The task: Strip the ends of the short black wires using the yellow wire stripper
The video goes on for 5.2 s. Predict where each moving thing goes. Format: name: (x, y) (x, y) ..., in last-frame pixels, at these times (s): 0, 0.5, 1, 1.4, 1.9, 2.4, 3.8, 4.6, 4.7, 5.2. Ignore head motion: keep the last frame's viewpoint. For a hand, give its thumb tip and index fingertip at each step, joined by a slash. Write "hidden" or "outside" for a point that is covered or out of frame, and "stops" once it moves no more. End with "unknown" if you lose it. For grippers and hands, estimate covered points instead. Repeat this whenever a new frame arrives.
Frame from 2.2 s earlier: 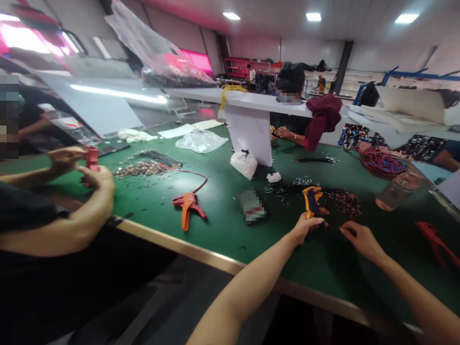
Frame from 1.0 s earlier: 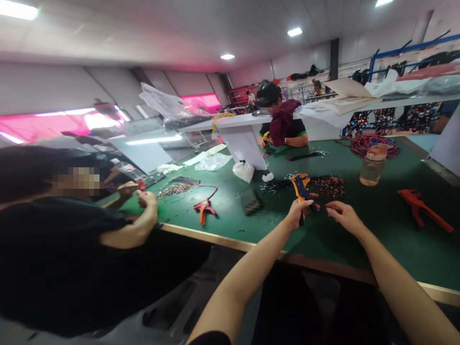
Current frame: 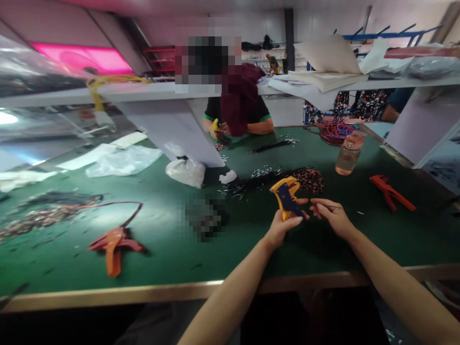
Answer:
yellow and blue wire stripper: (287, 198) (290, 199) (292, 201) (294, 205) (296, 206) (298, 208) (299, 210) (284, 197) (280, 196) (291, 201)
short black wire: (329, 204) (327, 207) (332, 207) (340, 192) (340, 192) (341, 191) (340, 193) (345, 192) (344, 194) (347, 229)
left hand: (301, 219)/(304, 202) (303, 222)/(307, 204) (303, 223)/(307, 206) (300, 229)/(308, 213) (303, 231)/(308, 219) (306, 228)/(306, 226) (307, 231)/(308, 227) (299, 216)/(300, 208) (296, 214)/(298, 205) (305, 221)/(304, 209)
right hand: (316, 204)/(310, 202) (310, 208)/(306, 200) (312, 204)/(307, 204) (339, 188)/(333, 194) (337, 189)/(330, 196) (337, 188)/(332, 196) (337, 190)/(331, 198) (340, 190)/(331, 197) (337, 192)/(328, 198) (319, 215)/(311, 216)

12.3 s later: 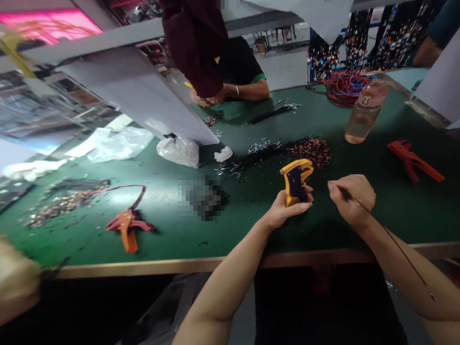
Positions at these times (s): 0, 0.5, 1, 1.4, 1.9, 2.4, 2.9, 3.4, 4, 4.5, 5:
yellow and blue wire stripper: (296, 182) (297, 183) (296, 183) (297, 183) (296, 182) (293, 182) (300, 188) (302, 192) (294, 180) (287, 177) (296, 183)
short black wire: (385, 229) (358, 231) (356, 230) (358, 231) (361, 232) (363, 178) (357, 175) (354, 176) (361, 176) (364, 188) (364, 227)
left hand: (309, 207)/(311, 192) (312, 204)/(310, 198) (313, 203)/(309, 198) (315, 200)/(306, 204) (313, 195)/(299, 208) (306, 208)/(309, 195) (310, 216)/(313, 206) (313, 215)/(310, 212) (312, 199)/(305, 201) (306, 201)/(305, 189) (314, 208)/(313, 197)
right hand: (329, 183)/(329, 192) (321, 189)/(321, 197) (320, 188)/(321, 197) (320, 189)/(322, 198) (320, 190)/(322, 198) (338, 169)/(335, 180) (337, 168)/(335, 182) (334, 170)/(333, 183) (335, 169)/(334, 180) (331, 178)/(329, 184) (321, 192)/(320, 195)

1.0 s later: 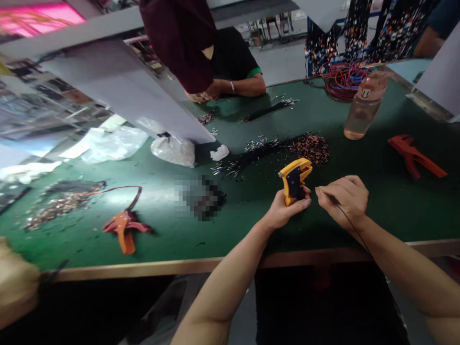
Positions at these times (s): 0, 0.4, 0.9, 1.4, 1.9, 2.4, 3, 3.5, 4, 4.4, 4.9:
yellow and blue wire stripper: (294, 181) (294, 182) (294, 180) (290, 180) (297, 187) (300, 190) (291, 179) (284, 175) (294, 181) stops
short black wire: (356, 230) (357, 231) (360, 232) (362, 175) (356, 172) (353, 173) (360, 173) (364, 186) (364, 227) (341, 228) (341, 228)
left hand: (311, 202)/(308, 196) (313, 198)/(305, 203) (312, 194)/(297, 207) (304, 207)/(307, 193) (308, 215)/(312, 204) (311, 214)/(309, 211) (310, 198)/(303, 200) (304, 200)/(303, 187) (312, 207)/(311, 196) (311, 202)/(307, 191) (311, 197)/(305, 200)
right hand: (318, 186)/(320, 196) (318, 187)/(320, 197) (318, 188)/(320, 197) (337, 167)/(334, 178) (335, 165)/(333, 179) (333, 168)/(332, 181) (333, 166)/(333, 178) (329, 176)/(328, 182) (319, 191)/(318, 194) (311, 192)/(312, 198) (310, 194)/(311, 197)

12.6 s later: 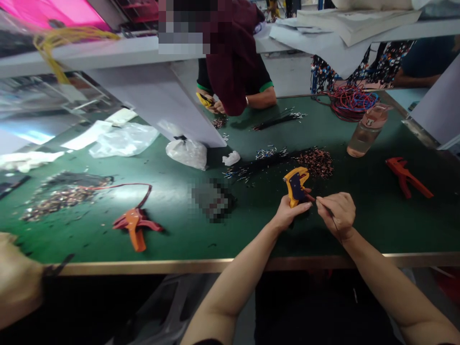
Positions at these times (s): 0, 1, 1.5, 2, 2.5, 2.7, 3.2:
yellow and blue wire stripper: (296, 187) (294, 187) (301, 191) (305, 195) (305, 196) (304, 195) (297, 188)
short black wire: (338, 231) (332, 213) (347, 186) (346, 185) (345, 185) (344, 185) (350, 187)
left hand: (311, 205)/(310, 193) (311, 197)/(300, 205) (311, 213)/(313, 205) (313, 219)/(316, 210) (315, 217)/(313, 213) (316, 215)/(310, 214) (312, 206)/(308, 206)
right hand: (319, 200)/(316, 202) (320, 200)/(317, 202) (342, 182)/(336, 186) (340, 182)/(335, 187) stops

